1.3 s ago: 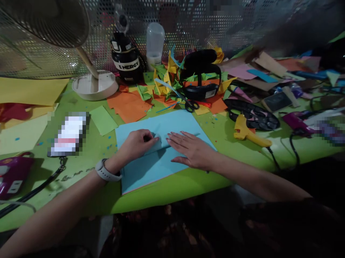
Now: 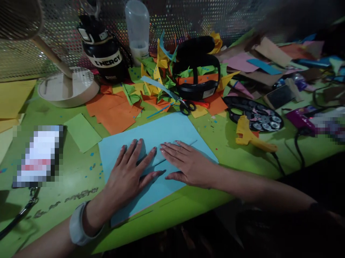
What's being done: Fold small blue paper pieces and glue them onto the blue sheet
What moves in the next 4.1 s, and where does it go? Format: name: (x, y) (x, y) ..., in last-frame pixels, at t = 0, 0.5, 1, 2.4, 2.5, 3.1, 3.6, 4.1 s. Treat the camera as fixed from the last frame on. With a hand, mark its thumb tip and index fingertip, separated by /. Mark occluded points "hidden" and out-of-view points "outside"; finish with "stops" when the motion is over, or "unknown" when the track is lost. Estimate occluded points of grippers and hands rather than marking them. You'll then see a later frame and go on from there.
small folded blue paper: (157, 149) (159, 149) (161, 148) (167, 141) stops
right hand: (166, 180)/(160, 153) (168, 182)/(162, 153) (169, 188)/(165, 152) (183, 168)/(191, 141) (184, 167)/(191, 140) (185, 165)/(191, 141) (182, 166)/(186, 138) (183, 166)/(187, 141)

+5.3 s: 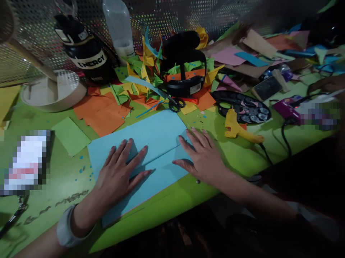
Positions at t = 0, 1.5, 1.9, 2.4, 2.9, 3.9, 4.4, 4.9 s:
small folded blue paper: (155, 143) (154, 149) (149, 152) (148, 156) (150, 157) (157, 158) (153, 145) (149, 147)
left hand: (144, 170)/(146, 149) (142, 165)/(148, 149) (142, 165)/(147, 149) (143, 166)/(147, 148) (142, 166)/(149, 149) (144, 170)/(148, 149) (145, 174)/(148, 148) (97, 144)/(102, 131)
right hand: (175, 163)/(179, 138) (169, 171)/(171, 133) (160, 188)/(150, 153) (142, 197)/(147, 151) (126, 220)/(137, 166) (160, 190)/(165, 150) (163, 147)/(172, 129) (166, 146)/(169, 137)

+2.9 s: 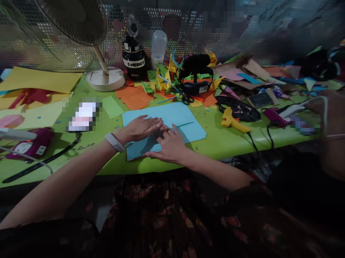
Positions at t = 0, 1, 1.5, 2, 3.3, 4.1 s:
left hand: (160, 126)/(163, 123) (160, 129)/(163, 124) (161, 132)/(163, 121) (138, 103)/(138, 101) (144, 146)/(150, 139) (150, 126)/(143, 129)
right hand: (144, 156)/(154, 132) (169, 144)/(175, 126) (175, 122)/(182, 114) (178, 117)/(180, 116) (179, 142)/(171, 133) (169, 122)/(175, 125)

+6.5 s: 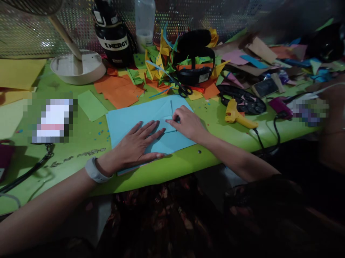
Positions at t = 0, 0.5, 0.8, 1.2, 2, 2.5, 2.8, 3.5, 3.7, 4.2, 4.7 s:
small folded blue paper: (158, 117) (159, 116) (159, 117) (160, 117) (150, 120) (152, 122) (154, 122) (155, 119) (155, 120) (151, 121) (150, 121)
left hand: (161, 156)/(164, 130) (162, 158)/(164, 131) (162, 158)/(164, 131) (161, 158)/(162, 127) (148, 161)/(148, 128) (148, 162)/(148, 128) (148, 158)/(148, 128) (157, 137)/(140, 140) (147, 139)/(130, 143) (120, 125)/(107, 133) (138, 123)/(137, 113)
right hand: (168, 119)/(174, 121) (159, 149)/(160, 127) (161, 153)/(163, 127) (161, 152)/(163, 127) (151, 129)/(160, 129) (163, 136)/(177, 136) (172, 129)/(184, 129) (161, 136)/(171, 133) (162, 136)/(171, 133) (162, 135)/(172, 134) (166, 125)/(173, 120)

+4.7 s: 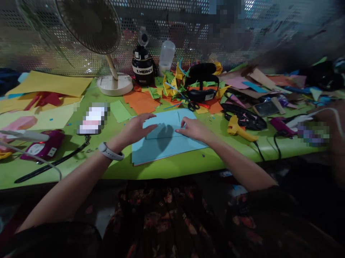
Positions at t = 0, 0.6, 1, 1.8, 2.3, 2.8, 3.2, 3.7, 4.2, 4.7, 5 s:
small folded blue paper: (164, 125) (170, 125) (172, 125) (172, 124) (171, 124) (167, 124) stops
orange craft knife: (203, 105) (203, 105) (203, 105) (202, 103) (199, 101) (216, 99) (194, 122) (192, 123) (191, 131) stops
left hand: (156, 125)/(155, 118) (168, 143)/(168, 127) (168, 145)/(169, 127) (168, 145)/(168, 128) (168, 145)/(168, 129) (167, 145)/(166, 127) (168, 149)/(169, 129) (168, 150)/(170, 130) (168, 149)/(171, 131) (168, 149)/(170, 132) (168, 150)/(170, 128)
right hand: (177, 130)/(182, 127) (184, 128)/(186, 129) (195, 118)/(196, 119) (202, 105)/(202, 105) (200, 106)/(204, 99) (216, 110)/(216, 110) (197, 126)/(199, 124) (195, 125)/(197, 122) (195, 133)/(194, 128) stops

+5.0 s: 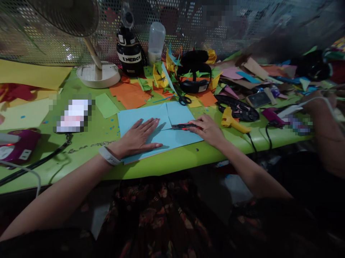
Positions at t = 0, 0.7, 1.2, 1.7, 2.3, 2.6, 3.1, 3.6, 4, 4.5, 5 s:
small folded blue paper: (159, 117) (158, 117) (157, 117) (157, 118) (156, 119) (156, 119) (156, 118) (156, 118) (157, 118) (156, 117) (145, 110)
orange craft knife: (184, 126) (180, 130) (177, 130) (173, 132) (169, 132) (167, 132) (163, 133) (159, 134) (151, 137) (194, 101) (196, 106)
right hand: (190, 129)/(187, 124) (187, 131)/(184, 126) (182, 133)/(181, 127) (180, 135)/(179, 128) (175, 136)/(172, 128) (173, 136)/(170, 129) (168, 136)/(166, 130) (164, 138)/(162, 131) (159, 141)/(156, 134) (190, 103)/(193, 101) (161, 115)/(158, 106)

